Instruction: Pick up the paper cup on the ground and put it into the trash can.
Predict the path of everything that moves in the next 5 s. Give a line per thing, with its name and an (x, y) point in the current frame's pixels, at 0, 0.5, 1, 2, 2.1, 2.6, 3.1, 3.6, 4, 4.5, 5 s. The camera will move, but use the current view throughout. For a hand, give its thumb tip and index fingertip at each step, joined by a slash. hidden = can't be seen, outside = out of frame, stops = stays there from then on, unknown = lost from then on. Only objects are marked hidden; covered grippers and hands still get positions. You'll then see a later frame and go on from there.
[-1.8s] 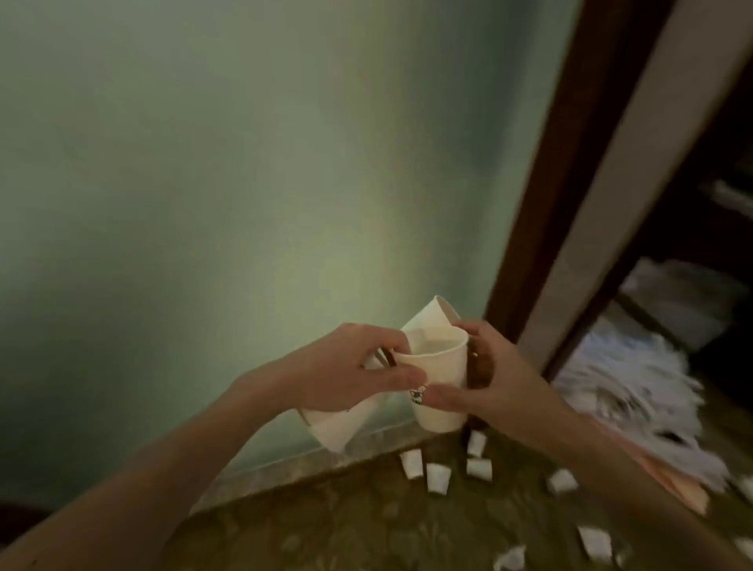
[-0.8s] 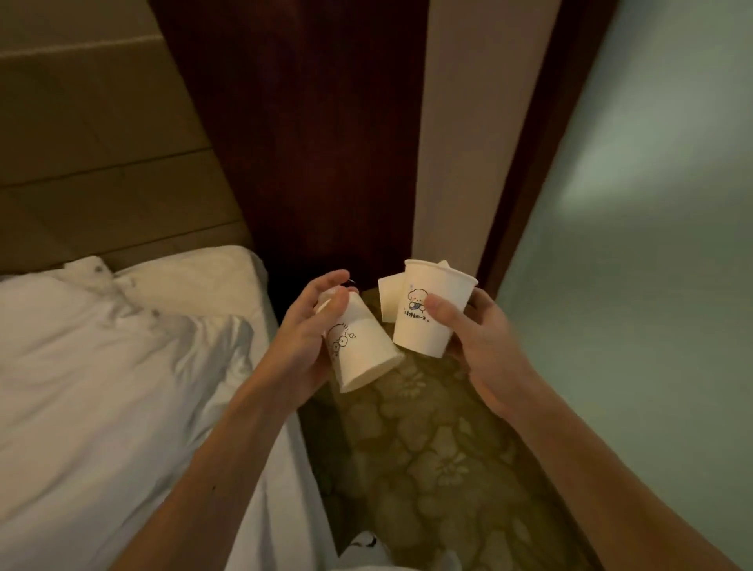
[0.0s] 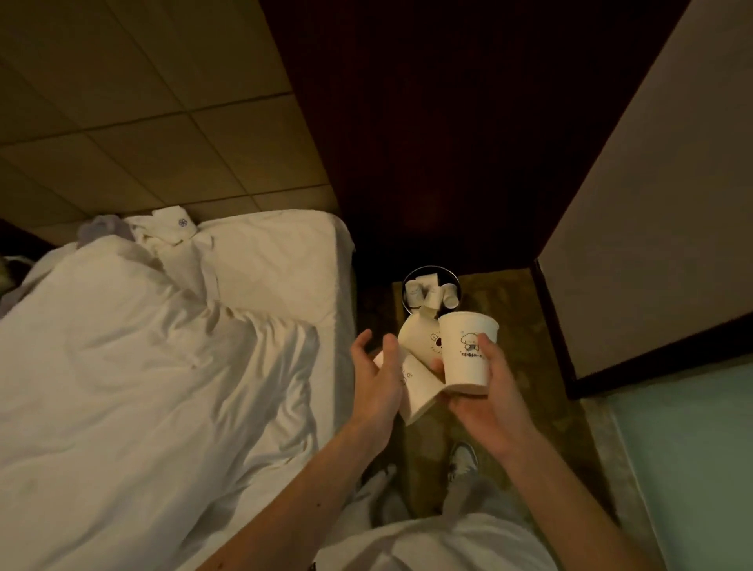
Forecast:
paper cup with elephant drawing: (412, 384) (405, 289) (411, 286) (414, 292) stops
paper cup with koala drawing: (421, 338) (426, 286) (438, 307) (426, 304) (425, 302) (424, 277) stops
paper cup with puppy drawing: (467, 351) (447, 272) (455, 292) (441, 286) (440, 283) (458, 294) (454, 296) (447, 294) stops
left hand: (391, 336)/(372, 326) (411, 279)/(393, 274) (420, 283)/(405, 281) (426, 287)/(425, 283) (427, 289)/(428, 285) (426, 274)/(416, 266) (427, 270)/(420, 263) (444, 296)/(445, 280) (444, 299)/(447, 281) (439, 274)/(430, 273) (485, 141)/(465, 127)
right hand: (470, 338)/(448, 343) (449, 263)/(436, 276) (459, 287)/(452, 292) (444, 281)/(435, 288) (445, 277)/(435, 284) (462, 288)/(452, 295) (458, 290)/(454, 299) (447, 295)/(454, 301) (446, 296)/(455, 303) (449, 289)/(452, 292) (483, 205)/(502, 209)

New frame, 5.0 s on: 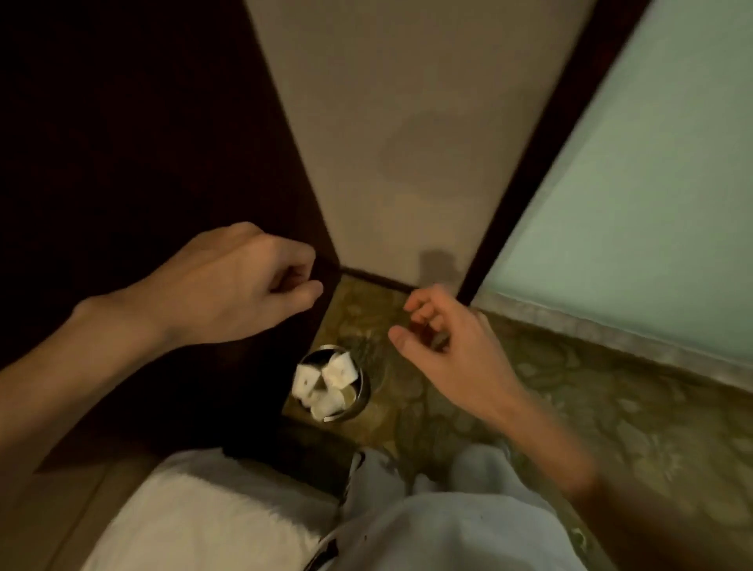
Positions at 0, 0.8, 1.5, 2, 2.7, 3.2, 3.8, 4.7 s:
left hand: (326, 289)/(287, 299) outside outside outside outside outside outside outside
right hand: (390, 332)/(404, 314) outside outside outside outside outside outside outside

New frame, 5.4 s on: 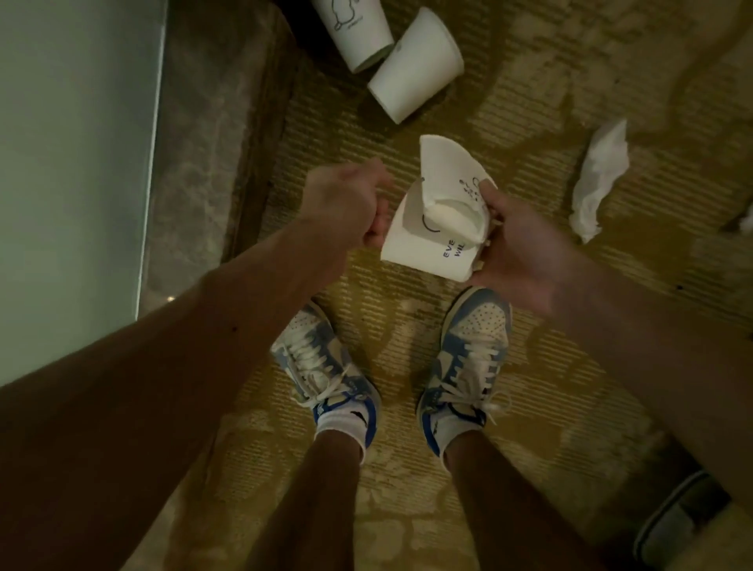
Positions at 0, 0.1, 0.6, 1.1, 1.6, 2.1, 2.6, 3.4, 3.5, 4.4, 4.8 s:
flattened smiley paper cup: (454, 188) (468, 184) (544, 185) outside hidden hidden hidden hidden hidden outside outside
smiley paper cup: (424, 241) (438, 236) (504, 233) outside hidden hidden hidden hidden hidden outside outside
mostly plain white paper cup: (416, 67) (416, 67) (433, 98) outside hidden hidden hidden hidden hidden outside outside
left hand: (381, 166)/(393, 182) (377, 126)/(382, 135) (446, 112)/(444, 78) unknown
right hand: (471, 188)/(449, 197) (487, 180)/(467, 191) (568, 182)/(542, 187) outside unknown

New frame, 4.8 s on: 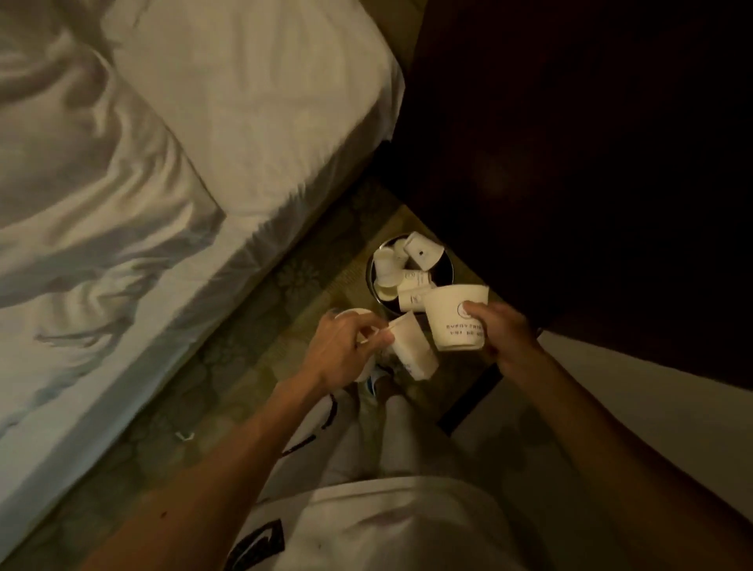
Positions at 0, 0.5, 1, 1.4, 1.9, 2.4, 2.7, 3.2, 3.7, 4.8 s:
flattened smiley paper cup: (455, 317) (463, 284) (440, 276) (430, 277) (430, 277) (430, 277) (430, 277) (430, 277) (430, 277) hidden
smiley paper cup: (412, 346) (410, 313) (404, 308) (400, 304) (413, 300) (469, 280) (448, 274) (441, 264) (439, 265) (432, 261)
mostly plain white paper cup: (358, 341) (377, 324) (375, 323) (372, 321) (388, 322) (390, 298) (392, 299) (391, 299) (392, 285) (412, 279)
left hand: (393, 329)/(389, 331) (395, 302)/(394, 304) (390, 304)/(390, 306) (385, 299)/(386, 303) (394, 296)/(400, 297) (389, 286)/(392, 272) (388, 285)/(390, 271) (389, 283)/(390, 272) (388, 267)/(382, 261) (385, 267)/(377, 277)
right hand: (462, 306)/(464, 307) (468, 282)/(477, 282) (443, 272)/(459, 268) (454, 267)/(456, 276) (415, 312)/(422, 300) (476, 283)/(473, 291) (448, 277)/(455, 283) (438, 269)/(453, 267) (433, 270)/(447, 267) (424, 280)/(428, 277)

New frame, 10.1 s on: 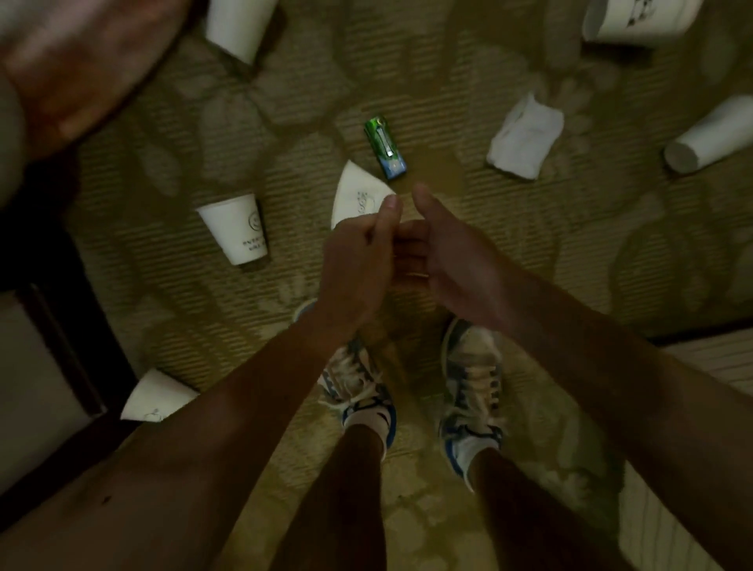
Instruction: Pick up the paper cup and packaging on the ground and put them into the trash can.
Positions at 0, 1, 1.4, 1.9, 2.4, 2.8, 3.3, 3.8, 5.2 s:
long crumpled tissue: hidden (337, 111) (382, 144) (434, 181) (414, 186) hidden hidden hidden hidden
green and blue gum package: (385, 147) (390, 117) (414, 116) (444, 139) (423, 144) (347, 181) (328, 246) (361, 141) hidden
wide crumpled tissue: (526, 137) (526, 137) (526, 137) (517, 142) (460, 121) (368, 160) (349, 252) (393, 152) hidden
crushed cartoon paper cup: (359, 195) (359, 195) (359, 195) (359, 195) (359, 195) (359, 195) (365, 206) (443, 139) hidden
left hand: (392, 196)/(416, 234) (361, 94)/(362, 115) (451, 47)/(457, 103) (481, 101)/(480, 104) (446, 68)/(450, 98) (360, 104)/(377, 133) (341, 212)/(333, 198) (398, 93)/(397, 106) unknown
right hand: (416, 190)/(371, 235) (375, 116)/(387, 121) (428, 112)/(416, 117) (508, 163)/(510, 142) (450, 115)/(454, 112) (369, 152)/(360, 153) (370, 207)/(379, 193) (452, 137)/(450, 147) unknown

